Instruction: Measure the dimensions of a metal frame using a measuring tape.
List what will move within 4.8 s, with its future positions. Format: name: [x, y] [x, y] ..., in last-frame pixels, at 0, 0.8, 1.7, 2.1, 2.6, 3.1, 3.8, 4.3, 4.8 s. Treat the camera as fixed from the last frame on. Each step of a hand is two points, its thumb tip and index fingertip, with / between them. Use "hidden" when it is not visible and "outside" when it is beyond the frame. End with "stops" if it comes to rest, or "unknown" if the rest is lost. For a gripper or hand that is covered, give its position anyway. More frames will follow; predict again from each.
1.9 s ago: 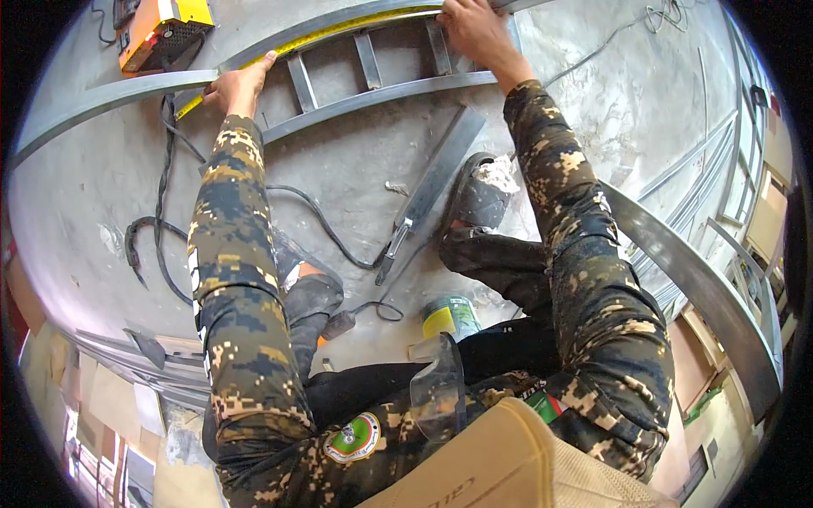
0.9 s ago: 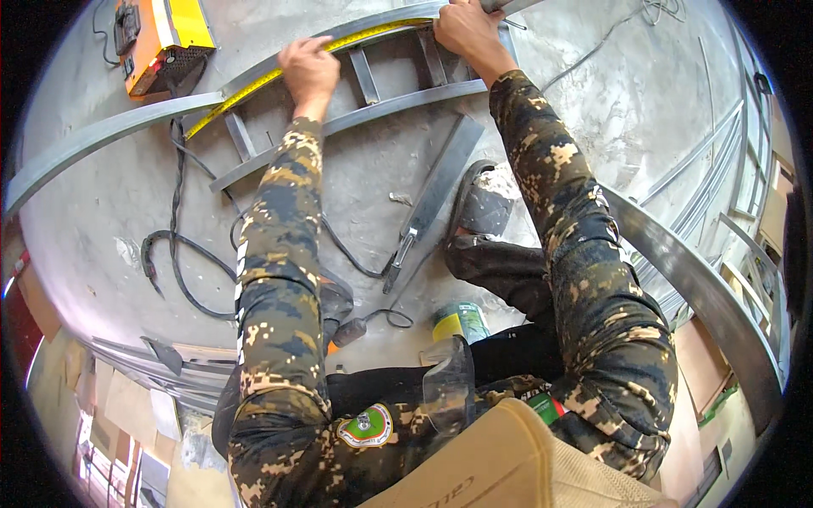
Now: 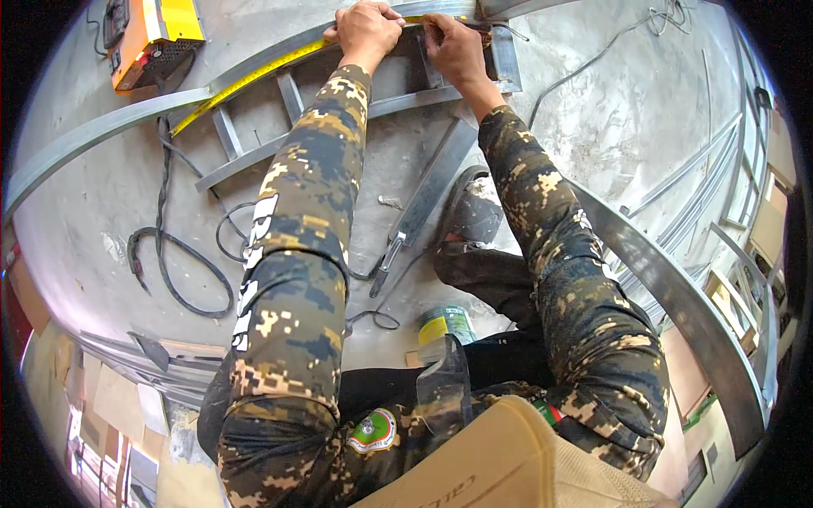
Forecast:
yellow tape measure with orange and black case: [417, 20] [415, 20] [414, 20] [411, 22] [449, 12] [437, 31] [657, 404] [630, 455] [642, 439]
left hand: [400, 18]/[397, 19] [403, 17]/[399, 19] [405, 16]/[401, 18] [401, 18]/[398, 19] [414, 1]/[394, 3] [403, 30]/[390, 31] [599, 476]/[571, 480] outside [581, 499]/[592, 491]
right hand: [425, 21]/[425, 16] [419, 22]/[422, 17] [419, 21]/[421, 15] [417, 22]/[419, 14] [457, 23]/[467, 18] [470, 42]/[472, 28] [685, 366]/[693, 324] [661, 432]/[661, 397] [673, 417]/[674, 377]

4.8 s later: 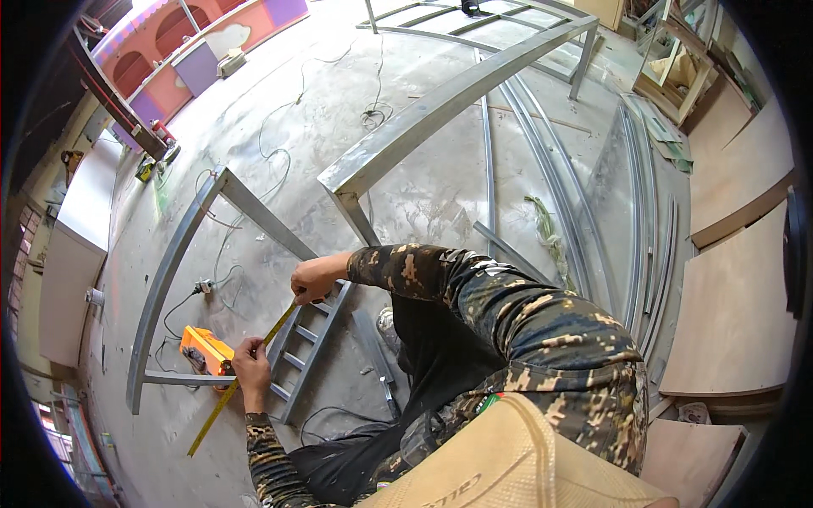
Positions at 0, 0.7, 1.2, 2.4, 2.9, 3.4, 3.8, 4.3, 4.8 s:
yellow tape measure with orange and black case: [281, 321] [276, 330] [274, 331] [301, 361] [297, 367] [277, 341] [275, 334] [270, 344] [272, 396]
left hand: [260, 342]/[260, 338] [256, 353]/[256, 350] [254, 351]/[253, 348] [240, 354]/[236, 355] [245, 366]/[241, 366] [242, 344]/[243, 347] [239, 340]/[239, 342] [229, 351]/[226, 353] [207, 392]/[205, 379]
right hand: [298, 302]/[309, 295] [293, 310]/[302, 304] [290, 311]/[301, 304] [319, 302]/[309, 298] [507, 380]/[510, 382] [470, 397]/[471, 401] [457, 386]/[459, 390] [453, 366]/[456, 368] [438, 323]/[434, 319]

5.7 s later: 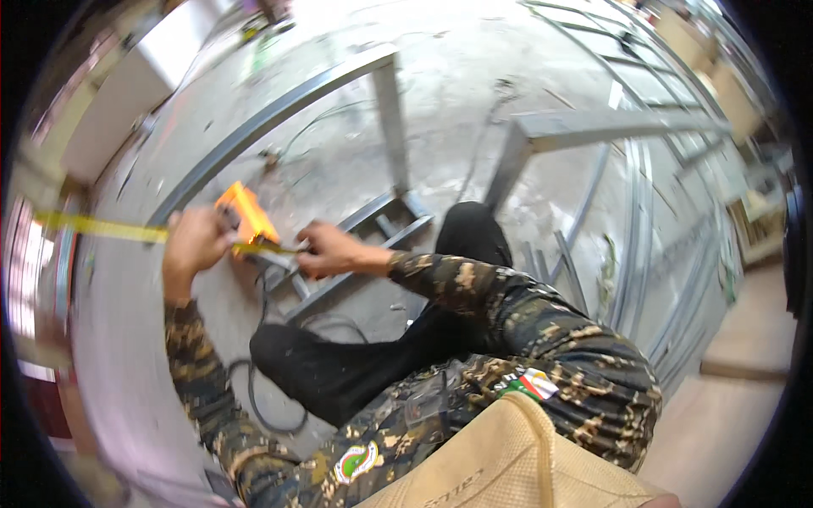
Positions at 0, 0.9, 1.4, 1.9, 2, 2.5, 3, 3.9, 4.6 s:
yellow tape measure with orange and black case: [260, 248] [254, 260] [264, 244] [270, 212] [280, 194] [288, 168] [289, 162] [327, 126] [336, 110]
thin copper wire loop: hidden [377, 29] [415, 22] [441, 10] stops
left hand: [229, 237]/[221, 236] [167, 235]/[160, 233] [174, 216]/[168, 212] [182, 165]/[174, 162] [188, 146]/[181, 143] [198, 110]/[191, 107] [195, 106]/[188, 101] [227, 65]/[218, 53] [240, 45]/[232, 31]
right hand: [300, 258]/[301, 241] [369, 57]/[368, 53] [402, 39]/[402, 38] [419, 64]/[423, 69] [434, 65]/[437, 69] [428, 75]/[430, 74] [421, 84]/[424, 85] [319, 68]/[310, 91] [315, 72]/[310, 99]

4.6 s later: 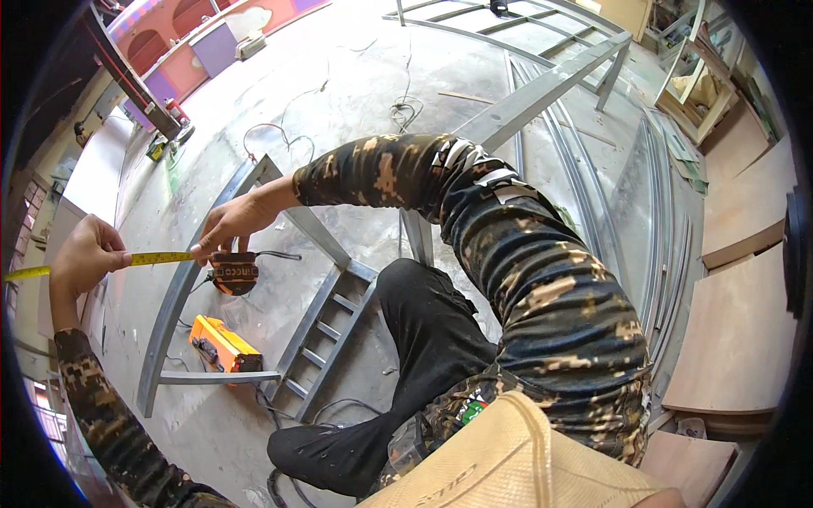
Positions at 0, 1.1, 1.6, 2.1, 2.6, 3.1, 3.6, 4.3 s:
yellow tape measure with orange and black case: [234, 272] [250, 271] [247, 224] [253, 206] [253, 206] [247, 189] [257, 167] [230, 180]
left hand: [123, 255]/[109, 244] [170, 316]/[163, 312] [190, 295]/[188, 295] [191, 279]/[190, 280] [191, 278]/[192, 280] [182, 264]/[181, 269] [188, 244]/[188, 248] [481, 87]/[506, 36]
right hand: [194, 252]/[208, 267] [232, 275]/[239, 263] [226, 223]/[242, 211] [228, 201]/[248, 183] [226, 200]/[248, 187] [220, 202]/[246, 186] [230, 182]/[251, 158] [238, 179]/[235, 152]

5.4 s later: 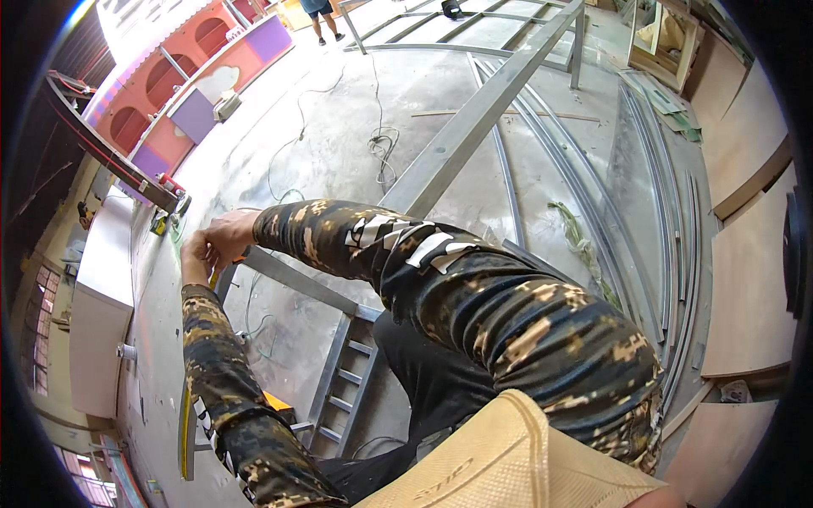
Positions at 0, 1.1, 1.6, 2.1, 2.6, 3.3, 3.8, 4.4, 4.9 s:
yellow tape measure with orange and black case: [217, 271] [218, 261] [183, 404] [185, 415] [205, 287] [214, 284] [241, 276] [239, 268] [240, 264]
left hand: [205, 227]/[206, 226] [226, 196]/[223, 216] [252, 210]/[232, 212] [324, 115]/[318, 77] [164, 121]/[164, 123] [285, 394]/[291, 388] [331, 423]/[337, 420] [323, 416]/[328, 417] [333, 414]/[337, 410]
right hand: [219, 274]/[213, 254] [217, 265]/[220, 246] [228, 259]/[219, 252] [222, 260]/[221, 250] [214, 283]/[219, 273] [212, 291]/[225, 276] [217, 294]/[227, 269] [218, 286]/[229, 260] [218, 282]/[229, 256]

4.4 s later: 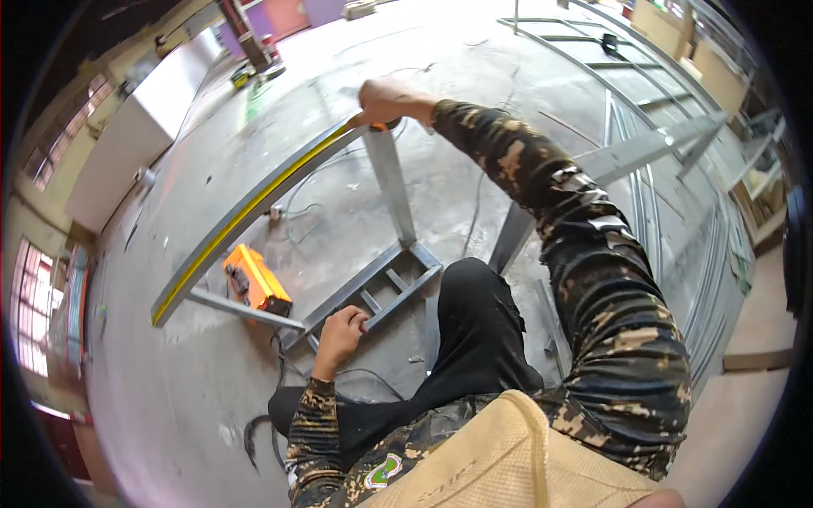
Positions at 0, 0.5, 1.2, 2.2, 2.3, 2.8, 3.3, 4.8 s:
left hand: [363, 314]/[365, 318] [370, 318]/[374, 316] [362, 324]/[365, 326] [188, 310]/[188, 308] [190, 305]/[190, 302] [193, 270]/[192, 265] [199, 264]/[198, 261] [199, 263]/[198, 261]
right hand: [350, 125]/[375, 111] [353, 121]/[376, 108] [347, 138]/[369, 126] stops

